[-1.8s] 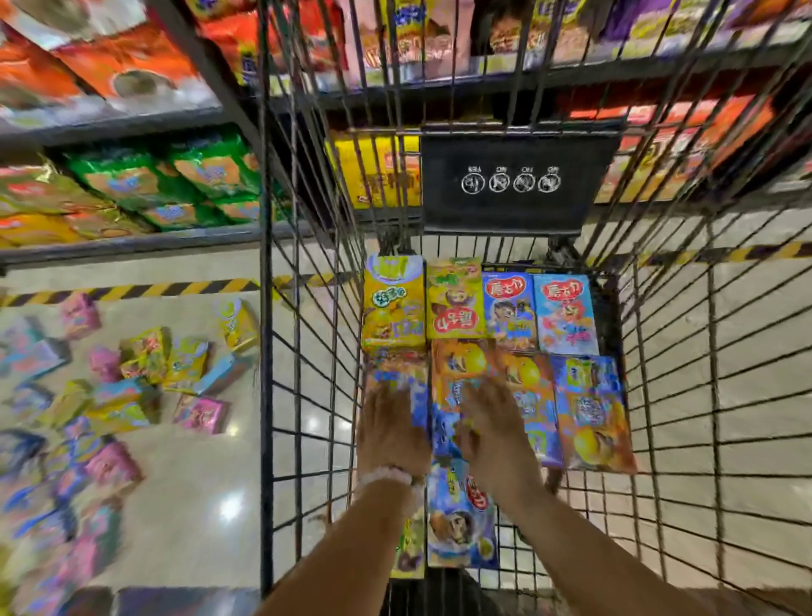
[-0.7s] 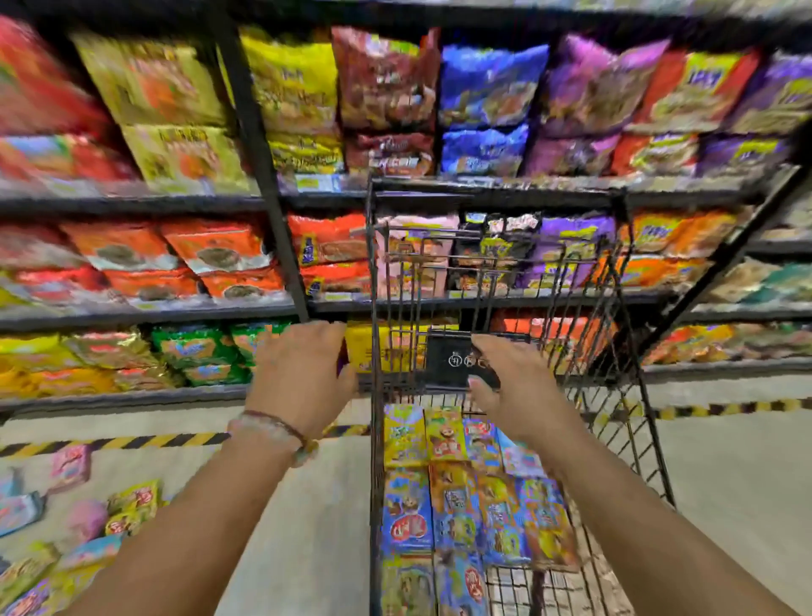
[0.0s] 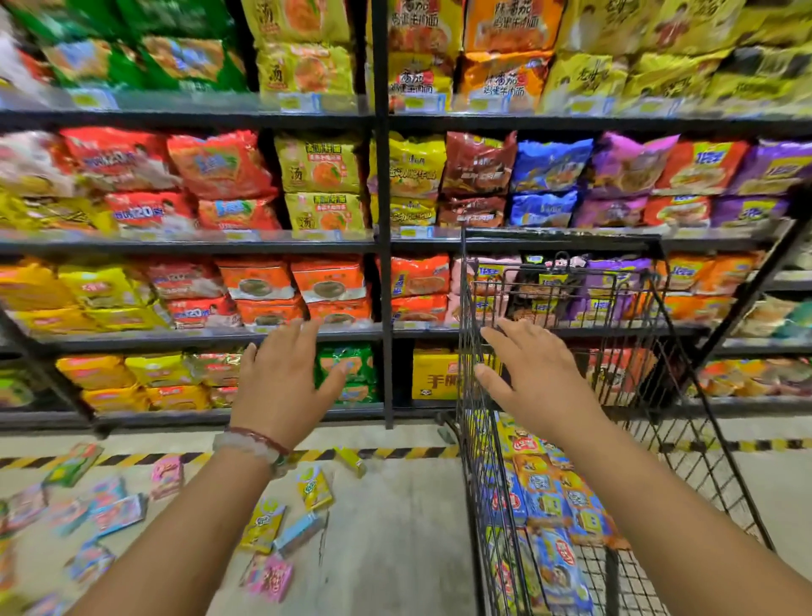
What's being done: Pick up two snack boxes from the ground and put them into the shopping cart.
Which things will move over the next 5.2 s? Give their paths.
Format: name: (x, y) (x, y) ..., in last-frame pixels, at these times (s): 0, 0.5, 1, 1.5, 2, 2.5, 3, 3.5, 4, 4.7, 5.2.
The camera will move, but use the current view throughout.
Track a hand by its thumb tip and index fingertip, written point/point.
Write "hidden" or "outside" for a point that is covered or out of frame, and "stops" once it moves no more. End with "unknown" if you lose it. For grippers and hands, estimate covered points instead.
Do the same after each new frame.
yellow SpongeBob snack box: (315, 489) (315, 489) (315, 489) (315, 489) (315, 489) (315, 489) (312, 486) (310, 478) (276, 411) (265, 369) (386, 387)
yellow-green chocolate mushroom snack box: (350, 461) (350, 461) (350, 461) (350, 461) (350, 461) (350, 461) (343, 457) (348, 458) (343, 406) (351, 373) (496, 423)
left hand: (347, 357)/(315, 321) (269, 460)/(241, 411) (165, 420)/(151, 393) (180, 362)/(168, 350) (245, 365)/(233, 361) (287, 460)/(275, 456) (317, 482)/(303, 496) (317, 473)/(303, 484) (283, 418)/(276, 413) (274, 378)/(277, 374) (393, 394)/(393, 385)
right hand: (478, 357)/(482, 315) (455, 423)/(456, 368) (338, 367)/(349, 329) (293, 333)/(308, 310) (309, 353)/(324, 344) (334, 458)/(348, 450) (345, 461)/(349, 452) (347, 457)/(349, 452) (345, 403)/(347, 397) (351, 368)/(357, 371) (503, 426)/(501, 422)

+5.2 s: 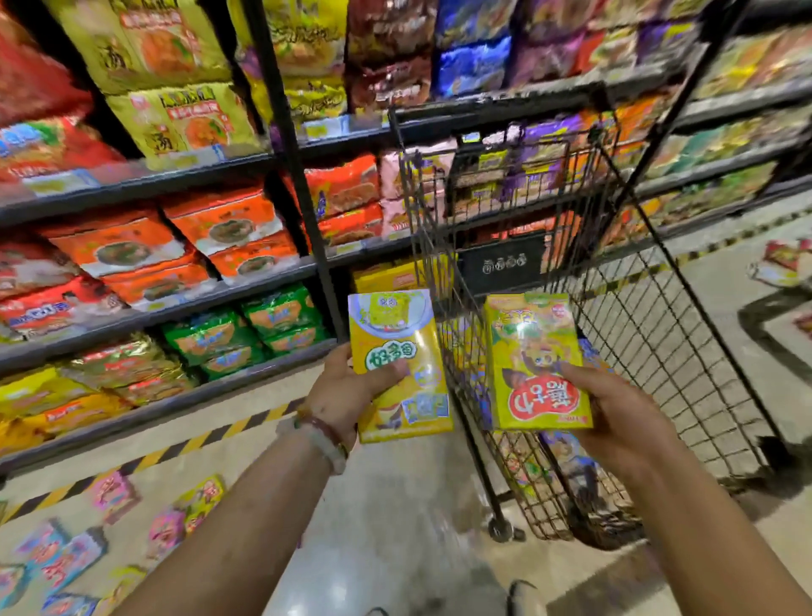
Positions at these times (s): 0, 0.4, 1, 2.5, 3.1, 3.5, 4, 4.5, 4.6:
yellow SpongeBob snack box: (398, 365) (604, 343) (570, 424) (524, 429) (557, 463) (557, 463) (557, 463) (557, 463) hidden
yellow-green chocolate mushroom snack box: (537, 361) (694, 354) (605, 425) (555, 427) (570, 441) stops
left hand: (406, 367)/(389, 348) (598, 349)/(549, 338) (569, 430)/(523, 426) (537, 446)/(509, 424) (586, 347)/(559, 329) (539, 331)/(491, 263) outside/(273, 525) unknown
right hand: (551, 365)/(542, 358) (713, 349)/(682, 347) (614, 425)/(610, 419) (563, 443)/(547, 421) (588, 367)/(577, 340) (616, 318)/(607, 257) (732, 502)/(712, 346) outside outside

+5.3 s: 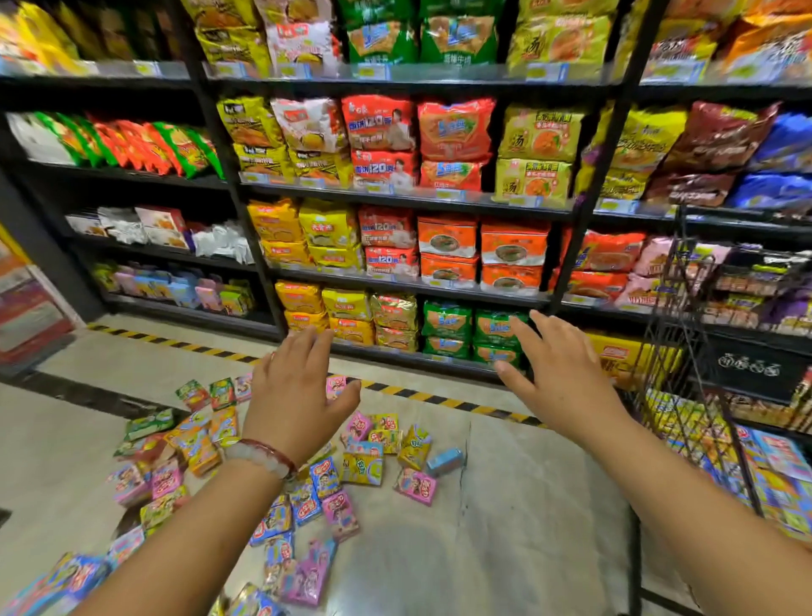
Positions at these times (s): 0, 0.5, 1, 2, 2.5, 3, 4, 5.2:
yellow SpongeBob snack box: (414, 447) (414, 447) (414, 447) (414, 447) (419, 436) (404, 368) (441, 347) outside
light blue snack box: (445, 461) (445, 461) (445, 461) (445, 461) (439, 459) (459, 374) (566, 387) outside
left hand: (357, 378)/(324, 329) (360, 324)/(332, 306) (380, 299)/(358, 291) (412, 442)/(400, 437) (417, 437)/(413, 433) (402, 371)/(401, 372) (439, 352)/(441, 351) outside
right hand: (495, 352)/(509, 305) (471, 311)/(480, 281) (458, 292)/(467, 285) (445, 457)/(437, 453) (456, 466)/(444, 454) (462, 372)/(466, 364) (580, 376)/(577, 377) outside

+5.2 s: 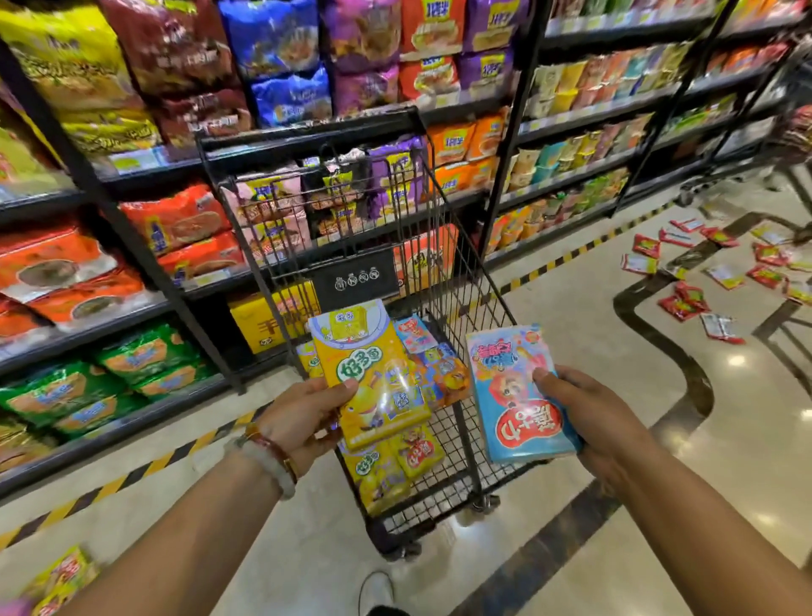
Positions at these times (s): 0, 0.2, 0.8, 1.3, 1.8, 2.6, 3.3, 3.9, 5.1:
yellow SpongeBob snack box: (368, 372) (369, 319) (382, 335) (398, 333) (389, 334) (390, 337) (390, 337) (390, 337) hidden
light blue snack box: (520, 394) (488, 353) (427, 341) (426, 332) (413, 324) (418, 330) stops
left hand: (356, 377)/(357, 379) (363, 326)/(364, 329) (382, 331)/(369, 346) (393, 337)/(386, 348) (402, 343)/(390, 328) (362, 259)/(341, 239) (186, 299)/(110, 259) outside outside
right hand: (527, 365)/(520, 371) (492, 332)/(491, 333) (433, 325)/(431, 327) (431, 337)/(432, 335) (411, 331)/(413, 325) (410, 263)/(410, 248) (433, 217)/(426, 162) (179, 408)/(159, 308) outside

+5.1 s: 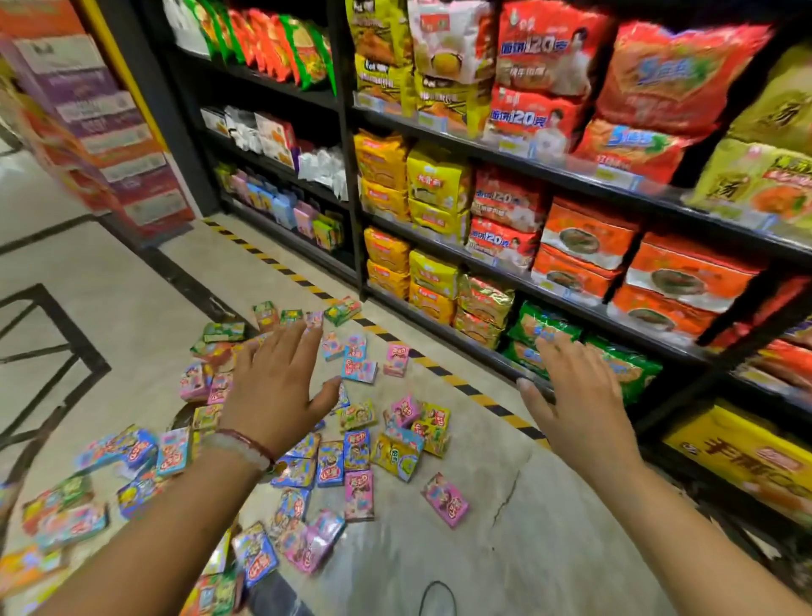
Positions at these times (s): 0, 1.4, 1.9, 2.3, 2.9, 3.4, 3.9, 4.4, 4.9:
yellow SpongeBob snack box: (395, 457) (402, 460) (400, 431) (405, 387) (444, 455) outside hidden outside outside
pink snack box: (445, 499) (439, 499) (454, 453) (497, 406) (636, 581) hidden hidden hidden outside
left hand: (335, 375)/(313, 336) (390, 464)/(400, 444) (396, 432)/(389, 414) (414, 380)/(390, 375) (461, 453)/(435, 427) outside unknown
right hand: (520, 371)/(537, 338) (436, 500)/(448, 487) (462, 454)/(461, 451) (510, 408)/(506, 405) (658, 595)/(644, 570) unknown

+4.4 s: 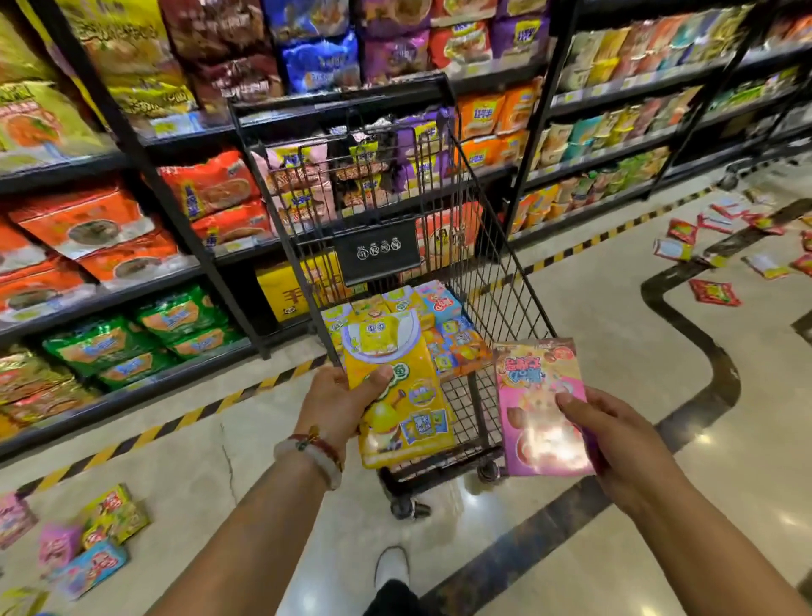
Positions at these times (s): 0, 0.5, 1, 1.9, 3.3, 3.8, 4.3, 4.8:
yellow SpongeBob snack box: (396, 385) (415, 346) (432, 355) (434, 355) (437, 350) (437, 350) (437, 350) hidden
pink snack box: (543, 408) (504, 341) (463, 323) (466, 316) (470, 332) (470, 332) hidden hidden
left hand: (389, 371)/(387, 377) (415, 317)/(395, 323) (429, 334)/(403, 331) (430, 341)/(423, 337) (302, 153)/(264, 122) (154, 371)/(30, 306) unknown
right hand: (554, 394)/(550, 389) (516, 331)/(511, 330) (477, 312)/(476, 321) (456, 334)/(457, 328) (416, 183)/(407, 138) (433, 254)/(420, 168) (97, 509)/(73, 334) unknown

